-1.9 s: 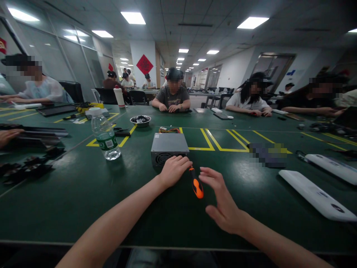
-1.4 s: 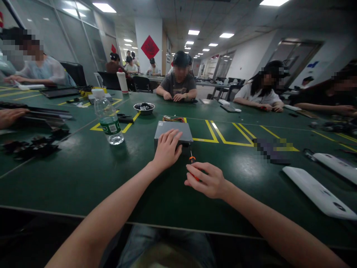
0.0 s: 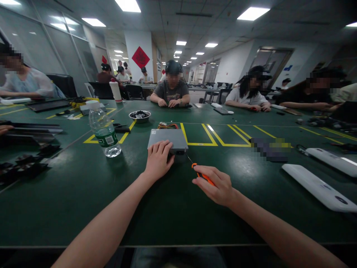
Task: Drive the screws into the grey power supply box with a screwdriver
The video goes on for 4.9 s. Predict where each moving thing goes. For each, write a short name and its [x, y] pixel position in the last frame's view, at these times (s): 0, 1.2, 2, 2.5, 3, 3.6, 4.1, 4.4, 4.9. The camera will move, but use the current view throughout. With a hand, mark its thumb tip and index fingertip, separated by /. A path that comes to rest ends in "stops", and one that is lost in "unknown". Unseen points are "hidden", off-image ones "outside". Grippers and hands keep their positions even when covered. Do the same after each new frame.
left hand: [172, 156]/[174, 144] [180, 157]/[179, 147] [177, 157]/[178, 146] [177, 157]/[178, 146] [182, 160]/[185, 149] [181, 165]/[190, 157] [181, 165]/[190, 157] [181, 165]/[190, 157] [179, 159]/[183, 147]
right hand: [197, 183]/[196, 183] [195, 197]/[192, 185] [200, 188]/[195, 186] [200, 187]/[197, 185] [200, 186]/[199, 183] [202, 185]/[199, 183] [200, 185]/[199, 182] [202, 190]/[199, 185] [206, 187]/[199, 181]

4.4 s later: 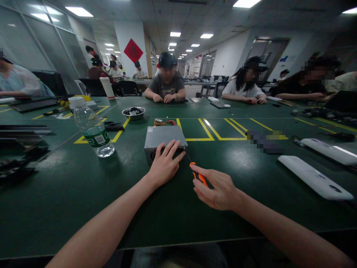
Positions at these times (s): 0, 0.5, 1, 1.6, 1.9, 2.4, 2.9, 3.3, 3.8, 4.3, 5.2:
orange and black screwdriver: [195, 168] [196, 171] [194, 173] [197, 172] [198, 172] [198, 171] [197, 170] [198, 170] [197, 172] [199, 174] [186, 175]
left hand: [176, 162]/[185, 153] [175, 156]/[178, 144] [173, 156]/[178, 144] [174, 157]/[178, 144] [177, 163]/[185, 155] [176, 163]/[185, 153] [178, 163]/[186, 153] [178, 164]/[185, 152] [179, 164]/[186, 152] [181, 165]/[185, 152] [169, 154]/[173, 142]
right hand: [198, 188]/[194, 183] [202, 184]/[195, 178] [196, 184]/[193, 174] [200, 185]/[201, 175] [205, 183]/[201, 178] [203, 186]/[201, 176] [201, 183]/[200, 175] [203, 183]/[201, 173] [204, 182]/[200, 174] [202, 185]/[202, 177] [189, 185]/[188, 177]

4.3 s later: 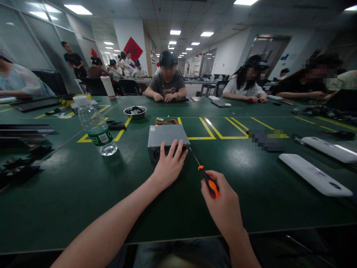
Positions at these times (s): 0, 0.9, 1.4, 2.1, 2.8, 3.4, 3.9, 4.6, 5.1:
orange and black screwdriver: [202, 172] [189, 172] [192, 171] [191, 171] [188, 167] [184, 170] [187, 167] stops
left hand: [183, 163]/[188, 150] [172, 152]/[176, 140] stops
right hand: [205, 182]/[205, 174] [192, 182]/[191, 174] [195, 180]/[193, 172] [195, 180]/[193, 172] [195, 182]/[184, 170] [190, 187]/[179, 186] [193, 184]/[183, 180] [189, 189]/[186, 182] [191, 186]/[186, 182]

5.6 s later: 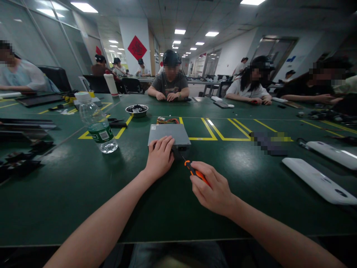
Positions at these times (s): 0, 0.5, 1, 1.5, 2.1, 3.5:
orange and black screwdriver: [190, 167] [192, 165] [192, 165] [191, 166] [189, 167] [271, 138]
right hand: [195, 181]/[189, 178] [197, 178]/[192, 175] [198, 177]/[192, 174] [195, 180]/[189, 176] [194, 183]/[186, 178] [271, 139]/[269, 135]

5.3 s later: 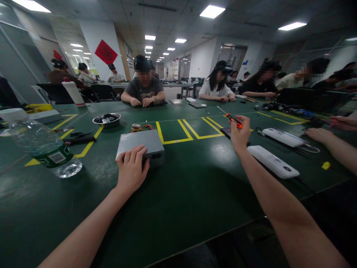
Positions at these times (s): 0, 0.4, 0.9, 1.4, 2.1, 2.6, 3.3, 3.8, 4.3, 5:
orange and black screwdriver: hidden [175, 155] [164, 187] [168, 182] [168, 176] [171, 172] [174, 170] [171, 174] [171, 173] [175, 172]
left hand: [147, 160]/[148, 149] [147, 160]/[148, 149] [146, 160]/[148, 149] [145, 160]/[146, 150] [145, 160]/[146, 149] [152, 167]/[157, 158] [150, 169]/[158, 158] stops

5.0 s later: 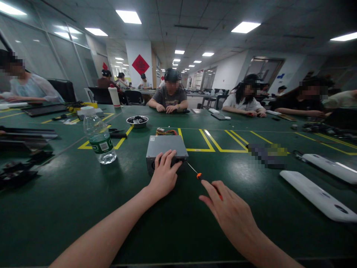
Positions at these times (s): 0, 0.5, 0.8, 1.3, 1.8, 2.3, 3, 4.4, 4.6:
orange and black screwdriver: [201, 179] [197, 187] [196, 186] [192, 187] [191, 186] [194, 186] [194, 186] [196, 183] [199, 188]
right hand: [207, 194]/[204, 183] [204, 195]/[198, 193] [197, 191]/[198, 189] [194, 188]/[189, 187] [194, 187]/[188, 186] [196, 186]/[192, 186] [196, 186]/[192, 184] [197, 184]/[194, 181] [199, 187]/[196, 185]

